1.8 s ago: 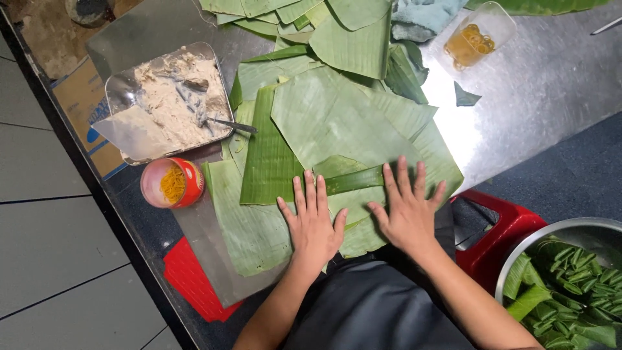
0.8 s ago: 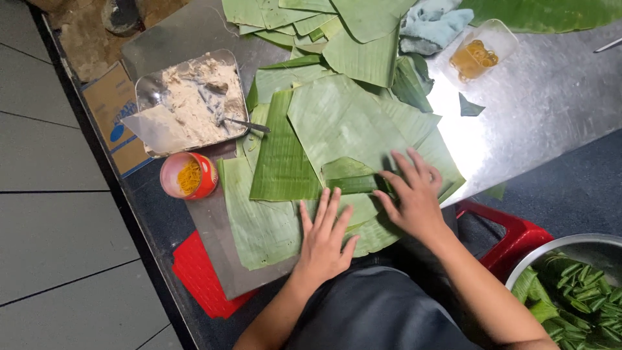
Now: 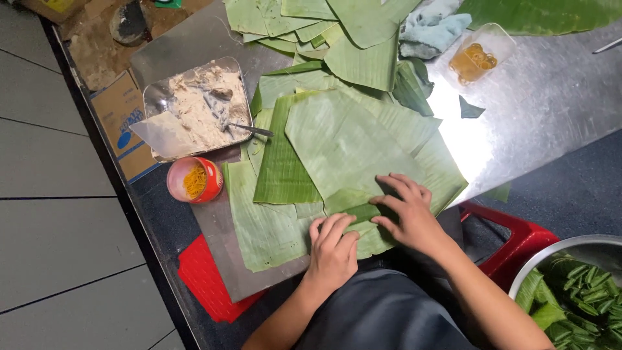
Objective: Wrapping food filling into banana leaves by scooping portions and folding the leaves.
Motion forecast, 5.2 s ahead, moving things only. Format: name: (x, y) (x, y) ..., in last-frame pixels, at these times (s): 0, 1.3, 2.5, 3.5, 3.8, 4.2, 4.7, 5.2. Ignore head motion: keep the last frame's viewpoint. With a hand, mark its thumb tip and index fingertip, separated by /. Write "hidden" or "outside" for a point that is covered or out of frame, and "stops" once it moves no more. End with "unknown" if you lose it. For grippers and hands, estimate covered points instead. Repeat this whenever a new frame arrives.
rolled banana leaf parcel: (360, 213) (351, 211) (342, 192) (376, 185) (385, 183) (379, 186) (358, 194) (357, 199)
pale banana leaf wrapper: (342, 146) (333, 158) (322, 155) (336, 153) (338, 152) (336, 153) (332, 154) (327, 156)
left hand: (356, 235)/(357, 238) (353, 216)/(351, 207) (334, 192)/(334, 185) (367, 204)/(369, 178) (379, 207)/(376, 175) (385, 212)/(379, 177) (359, 209)/(382, 190) (367, 208)/(367, 207)
right hand: (372, 220)/(372, 202) (357, 215)/(357, 208) (352, 186)/(351, 179) (381, 171)/(390, 179) (388, 171)/(398, 175) (394, 193)/(388, 175) (372, 199)/(373, 185) (381, 212)/(368, 172)

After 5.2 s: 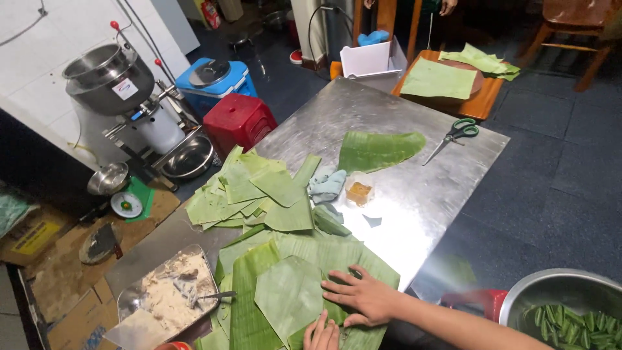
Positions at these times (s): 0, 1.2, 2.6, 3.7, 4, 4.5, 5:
rolled banana leaf parcel: (326, 323) (309, 332) stops
left hand: (340, 329)/(340, 329) (332, 339)/(342, 322) (290, 334)/(299, 348) (287, 330)/(291, 346) (289, 333)/(295, 347) (304, 344)/(295, 335) outside/(299, 328)
right hand: (344, 324)/(324, 294) (341, 300)/(318, 284) (346, 328)/(329, 320) (340, 326)/(325, 323) (332, 327)/(325, 325) (332, 329)/(327, 327) (329, 334)/(325, 326)

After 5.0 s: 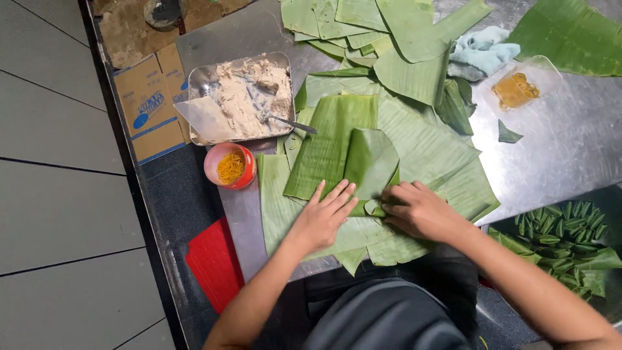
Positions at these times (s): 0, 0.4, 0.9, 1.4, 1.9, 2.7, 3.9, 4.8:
rolled banana leaf parcel: (366, 207) (367, 211) (368, 213) (370, 207) (363, 199) (359, 181) (347, 199) (346, 190)
pale banana leaf wrapper: (371, 163) (371, 167) (366, 170) (362, 170) (358, 165) (354, 158) hidden hidden
left hand: (348, 217)/(357, 198) (347, 218)/(356, 193) (348, 225)/(357, 202) (340, 210)/(354, 202) (340, 195)/(342, 192) (338, 180)/(342, 176) (334, 203)/(338, 197) (337, 198)/(342, 189)
right hand: (384, 219)/(385, 210) (391, 220)/(382, 213) (397, 220)/(384, 214) (392, 200)/(384, 199) (385, 186)/(382, 183) (382, 169)/(384, 169) (368, 197)/(358, 189) (358, 190)/(346, 184)

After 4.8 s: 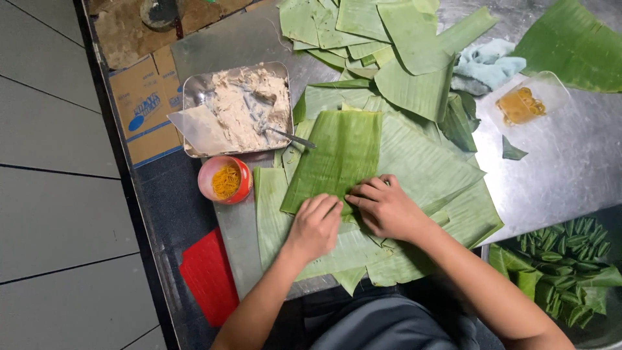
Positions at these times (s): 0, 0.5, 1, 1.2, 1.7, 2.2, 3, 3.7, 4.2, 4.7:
rolled banana leaf parcel: (348, 206) (357, 200) (377, 206) (386, 203) (421, 214) (394, 177) (382, 182) (390, 183) (389, 184) (412, 206)
left hand: (338, 215)/(344, 205) (346, 206)/(353, 191) (361, 210)/(366, 202) (370, 209)/(376, 203) (405, 217)/(409, 212) (378, 188)/(378, 182) (366, 190)/(369, 185) (370, 196)/(371, 189) (372, 197)/(372, 191) (411, 230)/(406, 218)
right hand: (361, 208)/(349, 201) (365, 194)/(358, 188) (387, 192)/(384, 188) (396, 193)/(392, 185) (434, 208)/(430, 200) (386, 132)/(387, 132) (468, 101)/(467, 94) (530, 105)/(532, 108) (538, 107)/(537, 104) (403, 223)/(404, 223)

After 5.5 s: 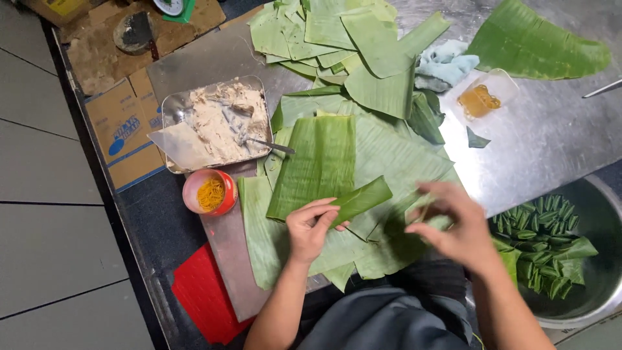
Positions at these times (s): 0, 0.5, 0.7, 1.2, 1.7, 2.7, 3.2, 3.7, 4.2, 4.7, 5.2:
rolled banana leaf parcel: (360, 200) (379, 218) (377, 207) (350, 204) (348, 195) (364, 203) (357, 206) (360, 208) (355, 210) (392, 205) outside
yellow rubber band: (424, 209) (379, 218) (372, 209) hidden hidden hidden hidden hidden hidden hidden hidden
left hand: (338, 213)/(341, 211) (359, 225)/(360, 222) (354, 219)/(354, 213) (347, 210)/(349, 185) (344, 207)/(345, 183) (368, 235)/(362, 198) (365, 229)/(360, 195) (362, 226)/(360, 196) (365, 225)/(356, 191) (345, 218)/(340, 186) (335, 215)/(335, 202)
right hand: (403, 230)/(414, 207) (383, 238)/(397, 210) (387, 214)/(394, 182) (349, 215)/(351, 182) (360, 208)/(355, 184) (360, 223)/(361, 190) (364, 223)/(365, 186) (362, 220)/(367, 187) (363, 219)/(365, 186) (419, 205)/(412, 202) outside

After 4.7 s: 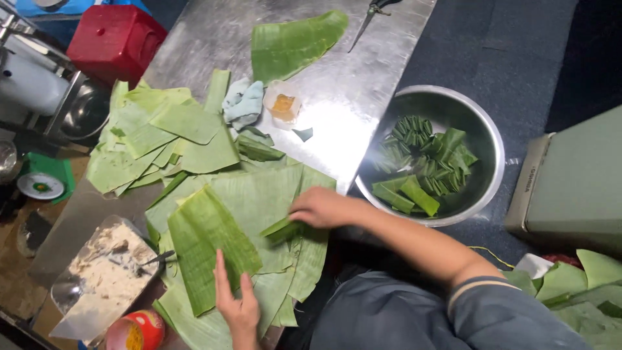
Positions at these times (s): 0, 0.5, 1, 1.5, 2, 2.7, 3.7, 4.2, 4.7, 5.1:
rolled banana leaf parcel: (283, 229) (473, 149) (454, 159) (454, 159) (454, 159) (454, 159) (454, 159) (454, 159) hidden hidden
glossy green banana leaf sheet: (209, 245) (209, 245) (214, 242) (199, 253) (239, 309) (264, 257) (256, 251) (256, 249) (241, 240) (242, 257)
left hand: (245, 274)/(218, 255) (241, 276)/(235, 265) (271, 273)/(242, 254) (221, 304)/(220, 289) (187, 330)/(177, 310) (238, 238)/(235, 229) (289, 211)/(263, 181) (291, 192)/(267, 170) (298, 185)/(278, 161) (295, 225)/(278, 217)
right hand: (289, 219)/(290, 217) (463, 138)/(476, 123) (262, 202)/(258, 196) (248, 184)/(241, 171) (235, 260)/(222, 247) (293, 206)/(288, 192) (316, 161)/(316, 162) (435, 187)/(443, 187) (388, 165)/(379, 151) (276, 209)/(267, 206)

